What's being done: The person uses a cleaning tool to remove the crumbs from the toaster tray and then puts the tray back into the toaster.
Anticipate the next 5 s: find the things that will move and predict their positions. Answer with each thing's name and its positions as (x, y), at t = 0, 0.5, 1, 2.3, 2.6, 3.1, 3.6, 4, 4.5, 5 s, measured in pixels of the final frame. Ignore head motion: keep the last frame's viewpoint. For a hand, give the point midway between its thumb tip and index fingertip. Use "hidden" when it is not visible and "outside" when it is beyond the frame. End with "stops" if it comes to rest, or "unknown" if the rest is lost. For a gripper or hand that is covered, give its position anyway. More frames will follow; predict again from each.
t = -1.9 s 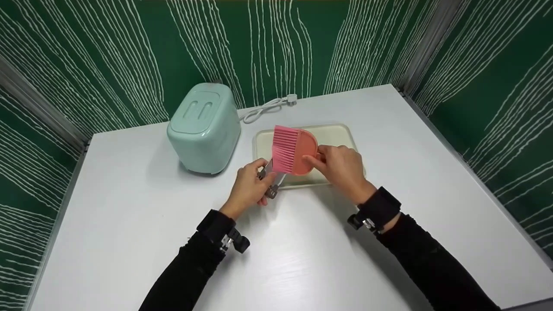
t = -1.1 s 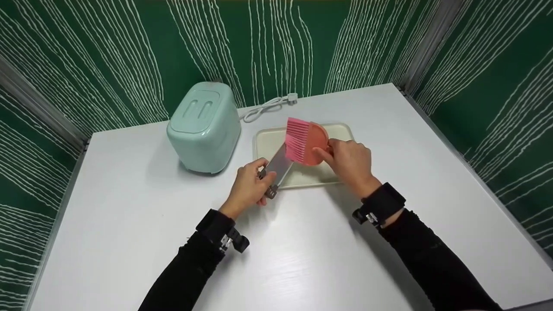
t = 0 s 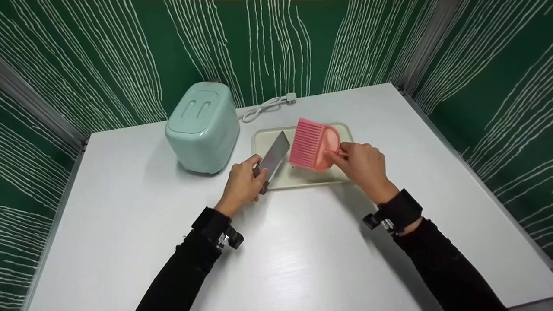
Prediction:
pink and orange hand brush: (317, 146) (305, 176) (303, 176) (312, 164) (313, 160) (314, 165) (312, 162) (313, 164) (315, 162) (301, 152)
metal toaster crumb tray: (272, 160) (275, 153) (282, 152) (282, 152) (285, 152) (287, 151) (284, 151) (288, 150) (278, 153) (269, 167)
right hand: (345, 157) (332, 182) (330, 182) (337, 171) (337, 168) (338, 172) (338, 170) (337, 172) (341, 171) (328, 162)

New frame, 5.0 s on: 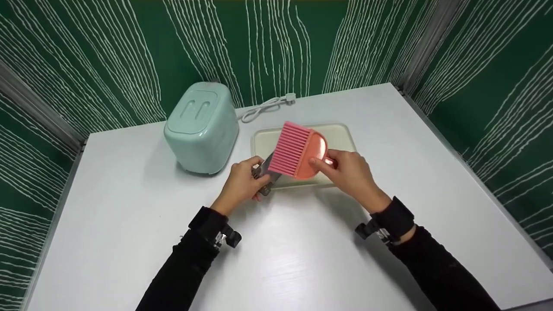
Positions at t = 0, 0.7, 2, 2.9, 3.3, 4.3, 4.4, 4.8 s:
pink and orange hand brush: (301, 153) (305, 145) (314, 150) (324, 133) (321, 135) (315, 155) (311, 162) (300, 184)
metal toaster crumb tray: (269, 168) (274, 166) (273, 161) (276, 163) (277, 161) (270, 155) (269, 154) (267, 151)
left hand: (280, 171) (282, 172) (279, 172) (278, 173) (278, 172) (273, 167) stops
right hand: (328, 163) (335, 159) (342, 160) (349, 152) (348, 152) (344, 166) (342, 171) (334, 185)

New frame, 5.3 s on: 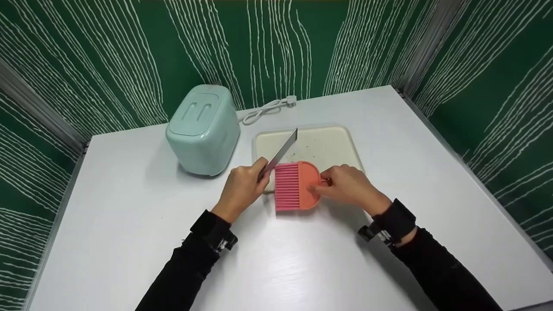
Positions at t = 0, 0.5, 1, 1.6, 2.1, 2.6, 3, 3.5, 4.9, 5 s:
pink and orange hand brush: (300, 186) (307, 175) (315, 166) (305, 172) (304, 166) (317, 158) (318, 159) (303, 170) (337, 144) (340, 143)
right hand: (332, 188) (337, 181) (343, 177) (335, 180) (333, 175) (341, 166) (342, 169) (335, 176) (363, 156) (366, 154)

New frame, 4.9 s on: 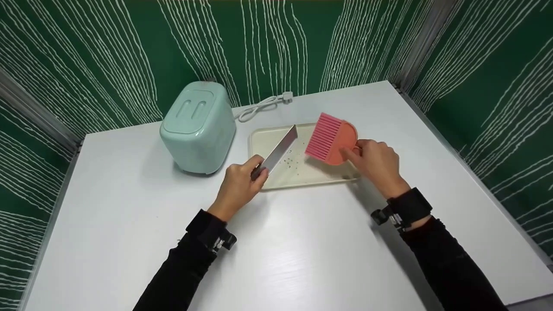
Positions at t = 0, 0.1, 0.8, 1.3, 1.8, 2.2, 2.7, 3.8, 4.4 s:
pink and orange hand brush: (334, 141) (336, 139) (357, 132) (373, 132) (385, 135) (386, 138) (385, 142) (378, 146) (378, 146)
metal toaster crumb tray: (277, 152) (276, 152) (273, 152) (272, 154) (272, 155) (271, 155) (273, 155) (265, 155) (240, 162)
left hand: (275, 167) (275, 167) (272, 167) (272, 168) (272, 168) (271, 169) (272, 169) (267, 170) (245, 176)
right hand: (360, 152) (363, 150) (383, 145) (397, 147) (407, 151) (408, 152) (407, 154) (388, 133) (330, 117)

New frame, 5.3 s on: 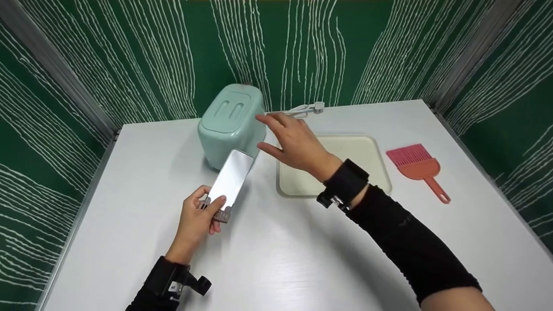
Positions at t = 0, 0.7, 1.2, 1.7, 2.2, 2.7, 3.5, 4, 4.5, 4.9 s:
metal toaster crumb tray: (228, 184) (208, 198) (207, 201) (209, 197) (212, 194) (214, 189) (216, 187) (218, 186) stops
left hand: (234, 196) (215, 207) (210, 211) (212, 207) (217, 201) (223, 194) (225, 187) stops
right hand: (269, 129) (235, 133) (228, 132) stops

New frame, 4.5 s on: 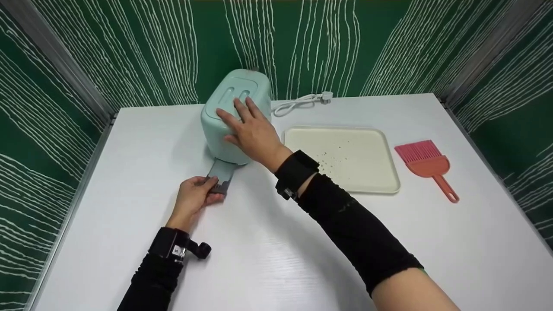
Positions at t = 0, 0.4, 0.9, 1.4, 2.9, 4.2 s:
metal toaster crumb tray: (221, 175) (221, 173) (222, 171) (222, 169) (224, 164) (228, 164)
left hand: (227, 177) (225, 176) (227, 176) (227, 177) (234, 169) (238, 163)

